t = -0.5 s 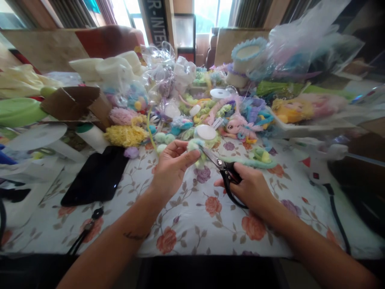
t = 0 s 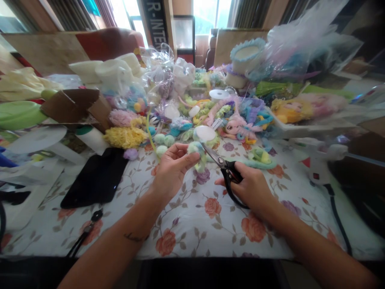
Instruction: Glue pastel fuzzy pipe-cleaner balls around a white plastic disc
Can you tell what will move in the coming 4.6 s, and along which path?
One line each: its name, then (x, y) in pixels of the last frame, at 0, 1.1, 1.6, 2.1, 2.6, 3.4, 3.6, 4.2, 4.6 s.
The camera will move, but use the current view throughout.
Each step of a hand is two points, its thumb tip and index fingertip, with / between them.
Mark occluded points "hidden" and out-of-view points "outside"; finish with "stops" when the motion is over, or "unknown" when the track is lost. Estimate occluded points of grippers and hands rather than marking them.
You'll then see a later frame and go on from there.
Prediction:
black-handled scissors: (227, 171) (227, 179) (223, 173) (232, 177) (228, 182) stops
pastel green-blue fuzzy pipe cleaner: (199, 157) (202, 160) (199, 159) (199, 159) (202, 160) (223, 160) (224, 162) (226, 171) (226, 171)
left hand: (199, 153)/(189, 149) (200, 155)/(199, 152) unknown
right hand: (218, 176)/(237, 181) (222, 178)/(233, 177) (225, 179)/(233, 179) (234, 182)/(239, 183) (234, 186)/(237, 182) (225, 170)/(230, 163) (223, 171)/(228, 162) (225, 172)/(227, 168) (225, 174)/(228, 170)

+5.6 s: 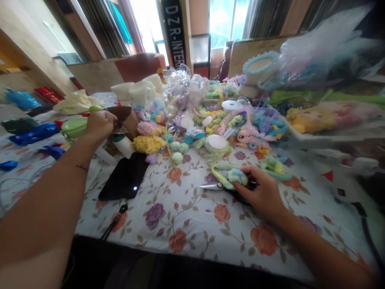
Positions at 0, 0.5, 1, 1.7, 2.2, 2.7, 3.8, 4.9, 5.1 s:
black-handled scissors: (227, 187) (227, 187) (227, 187) (227, 187) (227, 187) (237, 191) (267, 177) stops
pastel green-blue fuzzy pipe cleaner: (232, 177) (231, 177) (230, 175) (232, 169) (227, 155) (229, 162) (222, 163) (226, 173) (226, 170)
left hand: (117, 115)/(116, 121) (117, 116)/(114, 114) (178, 123)/(170, 123) (236, 169)/(232, 159) (204, 152)/(199, 150) (208, 155)/(205, 150) (217, 162)/(212, 154) (229, 180)/(223, 164) (227, 173)/(220, 160)
right hand: (234, 180)/(238, 176) (235, 180)/(237, 176) (235, 179)/(233, 172) (238, 175)/(235, 163) (263, 155)/(262, 145) (241, 198)/(238, 187) (227, 172)/(225, 165) (233, 176)/(225, 173) (233, 174)/(227, 170)

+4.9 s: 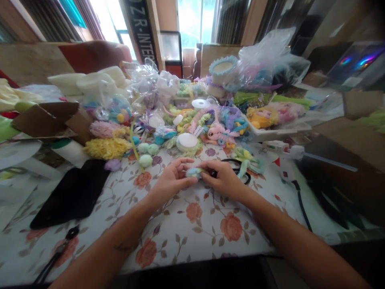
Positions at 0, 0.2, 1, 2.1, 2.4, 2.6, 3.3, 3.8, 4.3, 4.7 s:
left hand: (198, 179)/(193, 163) (196, 171)/(190, 159) (195, 172)/(197, 167) (197, 175)/(198, 171) (194, 175)/(196, 169) (194, 176)/(198, 168) (194, 174)/(197, 171) (195, 173)/(200, 166) stops
right hand: (202, 174)/(195, 171) (202, 171)/(197, 168) (199, 172)/(197, 175) (198, 171)/(202, 176) (197, 174)/(200, 179) (197, 174)/(202, 179) (200, 171)/(203, 176) (201, 169)/(203, 175) (202, 170)/(201, 172) (201, 172)/(202, 175)

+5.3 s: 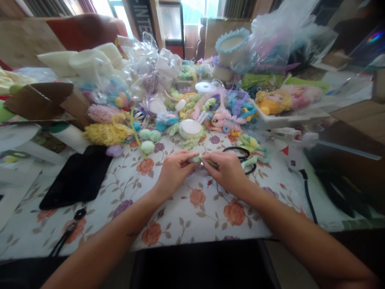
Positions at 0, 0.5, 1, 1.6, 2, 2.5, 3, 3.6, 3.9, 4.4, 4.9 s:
pastel green-blue fuzzy pipe cleaner: (203, 161) (203, 161) (199, 162) (196, 156) (198, 155) (197, 155) (197, 155) (198, 157) (198, 159) stops
left hand: (198, 163)/(201, 153) (199, 164)/(202, 155) (197, 161)/(198, 153) (197, 162)/(193, 156) (194, 157)/(195, 155) (197, 154)/(195, 152) (197, 156)/(194, 152) (198, 156)/(194, 147) (199, 158)/(199, 152) (201, 158)/(201, 156) (201, 166)/(202, 157)
right hand: (205, 161)/(202, 165) (204, 163)/(203, 166) (201, 165)/(195, 161) (201, 168)/(190, 164) (202, 167)/(194, 164) (204, 164)/(195, 162) (201, 167)/(195, 167) (201, 165)/(195, 167) (202, 165)/(195, 167) stops

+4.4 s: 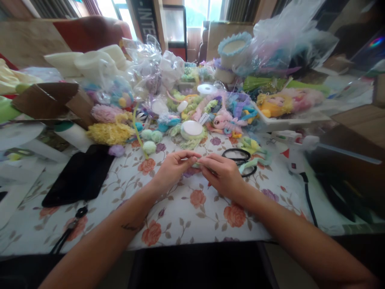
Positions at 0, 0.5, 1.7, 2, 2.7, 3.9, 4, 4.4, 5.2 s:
pastel green-blue fuzzy pipe cleaner: (198, 164) (199, 161) (217, 160) (217, 160) (205, 153) (202, 154) stops
white hot glue gun with red trigger: (297, 147) (297, 147) (297, 147) (295, 147) (243, 163) (239, 171) stops
left hand: (203, 159)/(202, 157) (202, 167)/(203, 158) (197, 160)/(196, 151) (198, 162)/(198, 152) (192, 158)/(193, 146) (196, 163)/(198, 152) stops
right hand: (203, 165)/(196, 166) (204, 165)/(198, 165) (272, 149)/(269, 148) (292, 159)/(298, 157) (232, 184)/(225, 181) (225, 185)/(232, 204) stops

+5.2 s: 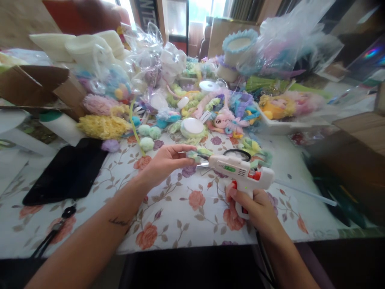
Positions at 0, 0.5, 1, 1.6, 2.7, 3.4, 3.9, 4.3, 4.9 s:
pastel green-blue fuzzy pipe cleaner: (203, 153) (203, 153) (203, 153) (203, 153) (204, 152) (211, 155) (219, 161) (219, 162) (200, 162)
white hot glue gun with red trigger: (243, 174) (243, 174) (242, 173) (241, 174) (243, 173) (265, 174) (302, 153) (309, 156) (309, 156)
left hand: (195, 161)/(197, 149) (196, 162)/(198, 150) (196, 162)/(198, 150) (195, 161)/(198, 150) (195, 162)/(197, 150) (192, 153)/(191, 142) (196, 159)/(196, 149) (197, 165)/(199, 154) (197, 167)/(200, 155)
right hand: (227, 188)/(231, 206) (227, 188)/(232, 206) (227, 187)/(230, 202) (227, 189)/(230, 202) (227, 186)/(232, 203) (247, 186)/(238, 184) (289, 159)/(291, 164) (285, 171)/(281, 168) (206, 151)/(199, 151)

